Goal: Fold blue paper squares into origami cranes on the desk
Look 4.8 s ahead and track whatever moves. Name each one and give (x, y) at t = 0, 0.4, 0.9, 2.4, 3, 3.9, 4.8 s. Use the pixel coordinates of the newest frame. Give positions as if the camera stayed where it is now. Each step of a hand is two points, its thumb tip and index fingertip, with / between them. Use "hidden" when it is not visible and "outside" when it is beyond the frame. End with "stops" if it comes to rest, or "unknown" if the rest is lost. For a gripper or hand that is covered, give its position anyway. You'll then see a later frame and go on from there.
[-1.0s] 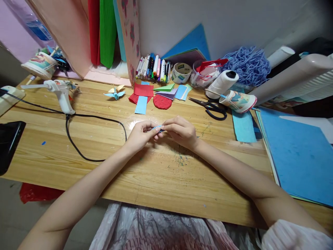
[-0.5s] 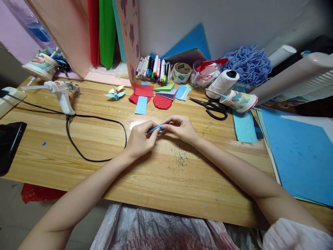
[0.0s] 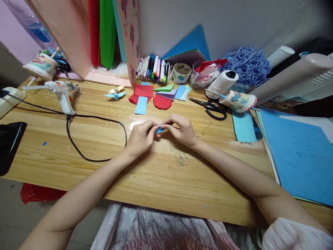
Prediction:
blue folded paper crane: (160, 129) (161, 123) (159, 125) (158, 122) stops
left hand: (160, 127)/(161, 130) (157, 123)/(162, 124) (158, 126)/(158, 126) (161, 127)/(158, 130) (165, 128)/(159, 131) (159, 126)/(154, 130) (159, 127)/(156, 129)
right hand: (162, 125)/(162, 128) (162, 125)/(161, 118) (162, 127)/(159, 116) (163, 130)/(161, 131) (163, 134)/(162, 135) (162, 127)/(163, 121) (163, 126)/(161, 124)

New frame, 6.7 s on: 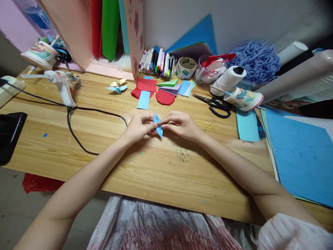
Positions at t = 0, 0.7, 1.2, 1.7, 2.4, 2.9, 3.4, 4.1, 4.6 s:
blue folded paper crane: (158, 126) (160, 127) (160, 129) (162, 129) (162, 124) (162, 125) (161, 123) (164, 119) (158, 126)
left hand: (162, 126)/(159, 126) (163, 128)/(162, 126) (164, 129)/(161, 130) (165, 128)/(165, 127) (170, 128)/(165, 125) (168, 124)/(164, 125) (167, 123)/(165, 123) (170, 124)/(172, 126) (164, 117)/(160, 130)
right hand: (162, 127)/(159, 126) (166, 132)/(161, 129) (167, 135)/(161, 134) (165, 131)/(165, 131) (162, 124)/(167, 126) (163, 125)/(165, 122) (162, 127)/(165, 125) (165, 125)/(168, 128) (169, 129)/(161, 128)

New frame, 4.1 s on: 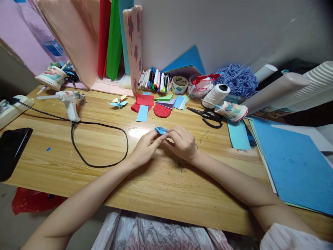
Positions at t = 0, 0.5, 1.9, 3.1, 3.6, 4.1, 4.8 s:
blue folded paper crane: (161, 131) (156, 138) (159, 134) (160, 131) (158, 130) (160, 125) (162, 129)
left hand: (167, 137)/(169, 138) (161, 130)/(158, 141) (161, 133)/(158, 145) (163, 136)/(163, 141) (162, 134)/(161, 140) (160, 131)/(156, 128) (160, 134)/(161, 134)
right hand: (162, 137)/(165, 140) (166, 140)/(159, 140) (161, 136)/(164, 141) (162, 134)/(166, 133) (161, 135)/(161, 134) (163, 130)/(164, 128) (162, 135)/(164, 134)

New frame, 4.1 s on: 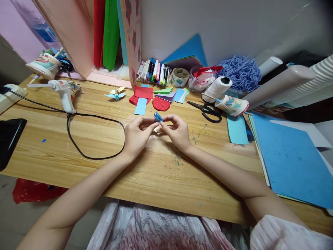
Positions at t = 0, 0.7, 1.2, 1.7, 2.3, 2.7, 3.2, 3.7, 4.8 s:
blue folded paper crane: (158, 117) (160, 122) (161, 123) (161, 125) (162, 122) (158, 125) (157, 125) (157, 126) (158, 123)
left hand: (158, 124)/(154, 121) (158, 126)/(159, 127) (157, 126)/(157, 119) (155, 126)/(157, 127) (158, 125)/(160, 122) (155, 125)/(157, 135) (155, 131)/(154, 133) (152, 129)/(152, 131) (155, 119)/(154, 128)
right hand: (161, 123)/(162, 121) (160, 128)/(162, 127) (160, 131)/(165, 126) (158, 132)/(164, 128) (161, 126)/(166, 126) (158, 131)/(161, 127) (157, 131)/(160, 125) (161, 126)/(161, 124) (161, 122)/(160, 124)

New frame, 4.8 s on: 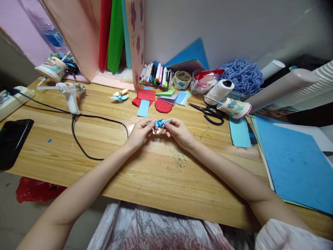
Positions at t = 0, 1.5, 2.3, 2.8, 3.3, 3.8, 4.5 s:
blue folded paper crane: (160, 124) (165, 129) (163, 129) (159, 127) (158, 128) (159, 131) (156, 130)
left hand: (158, 120)/(156, 130) (166, 129)/(161, 139) (165, 130)/(164, 137) (161, 127)/(160, 127) (160, 128)/(161, 127) (162, 130)/(163, 133) (159, 125)/(158, 133)
right hand: (164, 124)/(163, 126) (169, 121)/(170, 131) (168, 120)/(169, 131) (167, 127)/(165, 125) (165, 128)/(165, 128) (164, 128)/(164, 131) (165, 129)/(162, 126)

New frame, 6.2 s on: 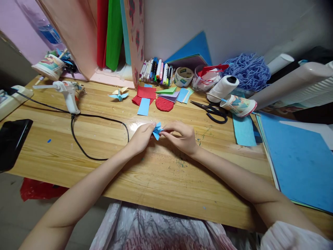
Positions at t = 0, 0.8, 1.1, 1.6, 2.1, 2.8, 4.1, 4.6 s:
blue folded paper crane: (157, 131) (158, 131) (159, 131) (159, 130) (159, 132) (159, 131) (164, 123) (161, 121)
left hand: (158, 123)/(154, 133) (156, 124)/(157, 135) (158, 123)/(159, 135) (156, 122)/(158, 134) (158, 124)/(156, 135) (159, 122)/(158, 135) (160, 122)/(160, 128) (155, 116)/(153, 130)
right hand: (162, 134)/(161, 133) (163, 132)/(163, 132) (162, 133)/(164, 130) (164, 132)/(163, 132) (164, 135)/(166, 135) (165, 135)/(174, 132) (169, 119)/(168, 127) (168, 118)/(170, 128)

